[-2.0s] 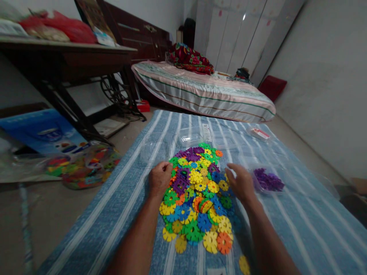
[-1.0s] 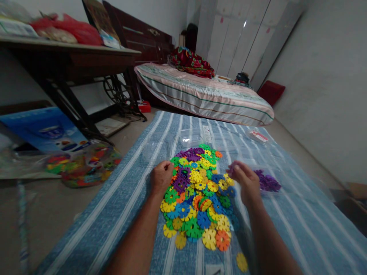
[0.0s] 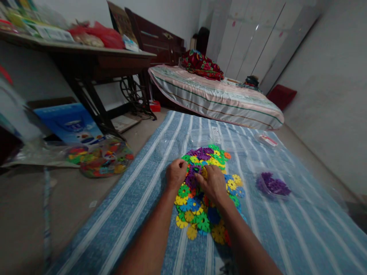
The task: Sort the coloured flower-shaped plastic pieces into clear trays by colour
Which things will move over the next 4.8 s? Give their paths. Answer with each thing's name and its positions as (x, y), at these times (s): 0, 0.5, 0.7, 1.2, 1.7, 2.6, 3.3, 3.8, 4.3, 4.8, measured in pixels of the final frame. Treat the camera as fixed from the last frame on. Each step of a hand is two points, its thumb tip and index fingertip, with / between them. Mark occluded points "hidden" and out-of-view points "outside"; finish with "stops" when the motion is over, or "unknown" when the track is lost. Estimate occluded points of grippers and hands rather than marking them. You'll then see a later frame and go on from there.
purple flower piece: (194, 170) (204, 168) (224, 168) hidden hidden hidden hidden hidden hidden hidden
pile of multicoloured flower pieces: (204, 195) (204, 195) (204, 195) (204, 195) (204, 195) (204, 195) (206, 193) (205, 198) (205, 202) (204, 204)
left hand: (185, 163)/(186, 165) (186, 164)/(188, 166) (186, 164)/(188, 166) (188, 165)/(190, 167) (189, 165)/(191, 166) (191, 166)/(192, 168) (194, 165)/(194, 169) (187, 163)/(188, 166) stops
right hand: (197, 173)/(201, 171) (208, 171)/(208, 173) (229, 171)/(228, 171) (243, 180)/(241, 178) (199, 190)/(201, 187) (229, 185)/(228, 182) (199, 216)/(198, 208) (204, 186)/(203, 179) (194, 221)/(190, 206) (202, 191)/(200, 188)

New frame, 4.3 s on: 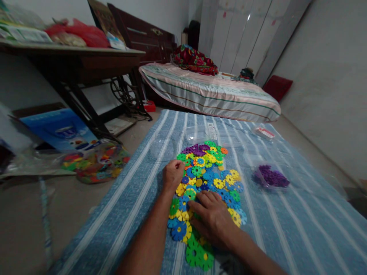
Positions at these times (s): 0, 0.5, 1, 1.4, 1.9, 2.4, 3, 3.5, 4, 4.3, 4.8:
purple flower piece: hidden hidden (198, 154) (198, 154) (240, 161) hidden hidden hidden hidden hidden hidden
purple flower piece: hidden hidden hidden hidden hidden hidden (198, 167) (198, 164) (202, 166) (230, 160) hidden
right hand: (192, 221)/(187, 206) (199, 190)/(196, 187) (195, 183)/(195, 185) (199, 159)/(200, 161) (242, 167)/(240, 166) (216, 170)/(217, 165) (199, 192)/(200, 186) (197, 168)/(197, 166) (206, 166)/(208, 168) (237, 161)/(238, 161) (235, 164)/(234, 163)

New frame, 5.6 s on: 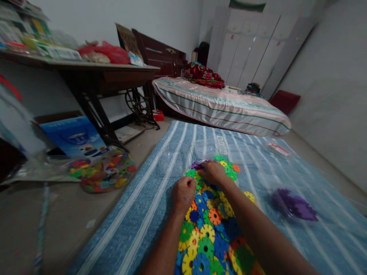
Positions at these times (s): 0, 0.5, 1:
right hand: (200, 172)/(203, 168) (211, 205)/(211, 202) (196, 175)/(192, 170)

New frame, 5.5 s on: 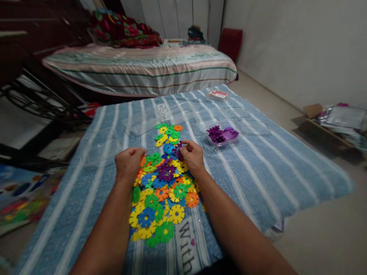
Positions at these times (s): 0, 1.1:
purple flower piece: (179, 150) (223, 133)
left hand: (146, 150)/(147, 151) (144, 207)/(135, 190)
right hand: (181, 148)/(180, 144) (227, 128)/(226, 126)

